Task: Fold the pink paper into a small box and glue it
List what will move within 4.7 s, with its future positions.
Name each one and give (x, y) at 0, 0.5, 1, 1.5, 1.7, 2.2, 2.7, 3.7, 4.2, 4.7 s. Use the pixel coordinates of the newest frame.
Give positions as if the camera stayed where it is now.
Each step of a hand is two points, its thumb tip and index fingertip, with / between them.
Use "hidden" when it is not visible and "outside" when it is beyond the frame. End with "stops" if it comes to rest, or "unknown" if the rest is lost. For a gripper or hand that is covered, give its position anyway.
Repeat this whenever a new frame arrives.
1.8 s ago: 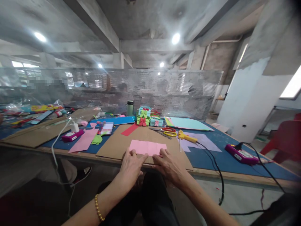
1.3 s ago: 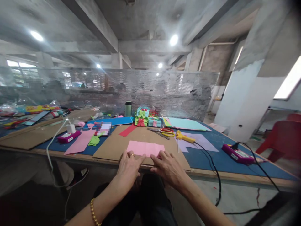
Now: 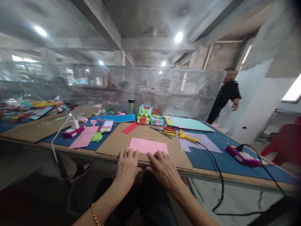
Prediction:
left hand: (139, 167)/(138, 150) (141, 166)/(138, 151) (143, 150)/(136, 149) (142, 150)/(139, 148) (142, 150)/(140, 148) (132, 147)/(130, 145) (129, 143)/(127, 140) (151, 168)/(150, 152) (149, 168)/(149, 153) (150, 169)/(152, 153)
right hand: (147, 168)/(147, 155) (148, 167)/(147, 153) (149, 166)/(147, 154) (149, 167)/(148, 153) (149, 166)/(147, 153) (150, 165)/(147, 153) (151, 166)/(148, 152) (150, 163)/(151, 152) (159, 168)/(162, 157) (156, 165)/(160, 156)

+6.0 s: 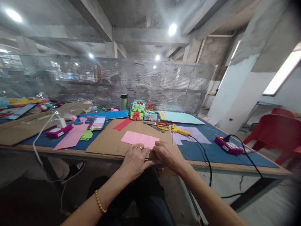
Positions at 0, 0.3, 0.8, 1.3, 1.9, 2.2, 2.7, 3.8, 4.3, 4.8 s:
right hand: (156, 152)/(156, 154) (158, 151)/(157, 153) (154, 143)/(154, 146) (151, 147)/(150, 144) (153, 149)/(151, 150) (154, 149)/(150, 150) (151, 144)/(153, 146) (150, 143)/(151, 144) stops

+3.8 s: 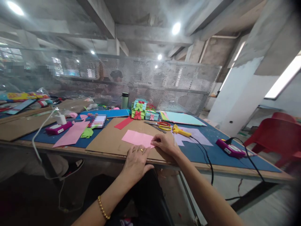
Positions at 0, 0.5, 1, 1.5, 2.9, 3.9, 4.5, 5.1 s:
right hand: (151, 143)/(152, 144) (153, 143)/(154, 144) (153, 143)/(154, 144) (153, 143)/(154, 144) (152, 150)/(152, 151) (159, 140)/(157, 141) (156, 146)/(159, 147) (156, 145)/(160, 145)

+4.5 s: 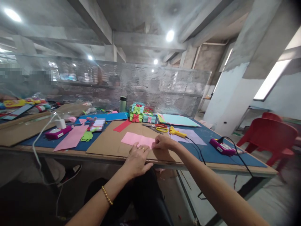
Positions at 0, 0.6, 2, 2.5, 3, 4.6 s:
left hand: (152, 164)/(153, 150) (152, 164)/(153, 149) (151, 147)/(146, 150) (149, 148)/(145, 148) (147, 148)/(144, 145) (145, 148)/(149, 150)

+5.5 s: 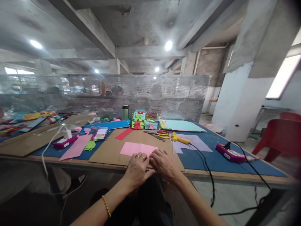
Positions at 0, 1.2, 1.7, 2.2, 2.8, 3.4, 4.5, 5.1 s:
left hand: (154, 171)/(150, 162) (154, 174)/(151, 158) (155, 177)/(151, 157) (152, 175)/(151, 159) (152, 172)/(150, 157) (132, 172)/(131, 154) (137, 164)/(139, 164) (135, 153)/(135, 156)
right hand: (150, 158)/(151, 161) (153, 158)/(148, 155) (157, 157)/(151, 151) (150, 163)/(148, 155) (149, 165)/(148, 156) (156, 158)/(153, 155) (142, 171)/(140, 161) (143, 170)/(140, 158)

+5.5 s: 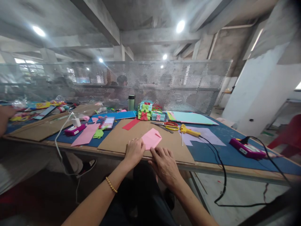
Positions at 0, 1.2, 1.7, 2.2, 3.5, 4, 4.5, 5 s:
left hand: (143, 144)/(143, 147) (143, 144)/(143, 145) (143, 143)/(142, 144) (143, 143)/(142, 144) (151, 159)/(146, 148) (148, 159)/(146, 147) (144, 164)/(143, 145) (145, 162)/(145, 152)
right hand: (150, 161)/(150, 149) (150, 161)/(149, 150) (150, 161)/(149, 150) (150, 160)/(149, 150) (150, 159)/(149, 150) (149, 159)/(149, 150) (150, 160)/(149, 150) (153, 144)/(154, 150)

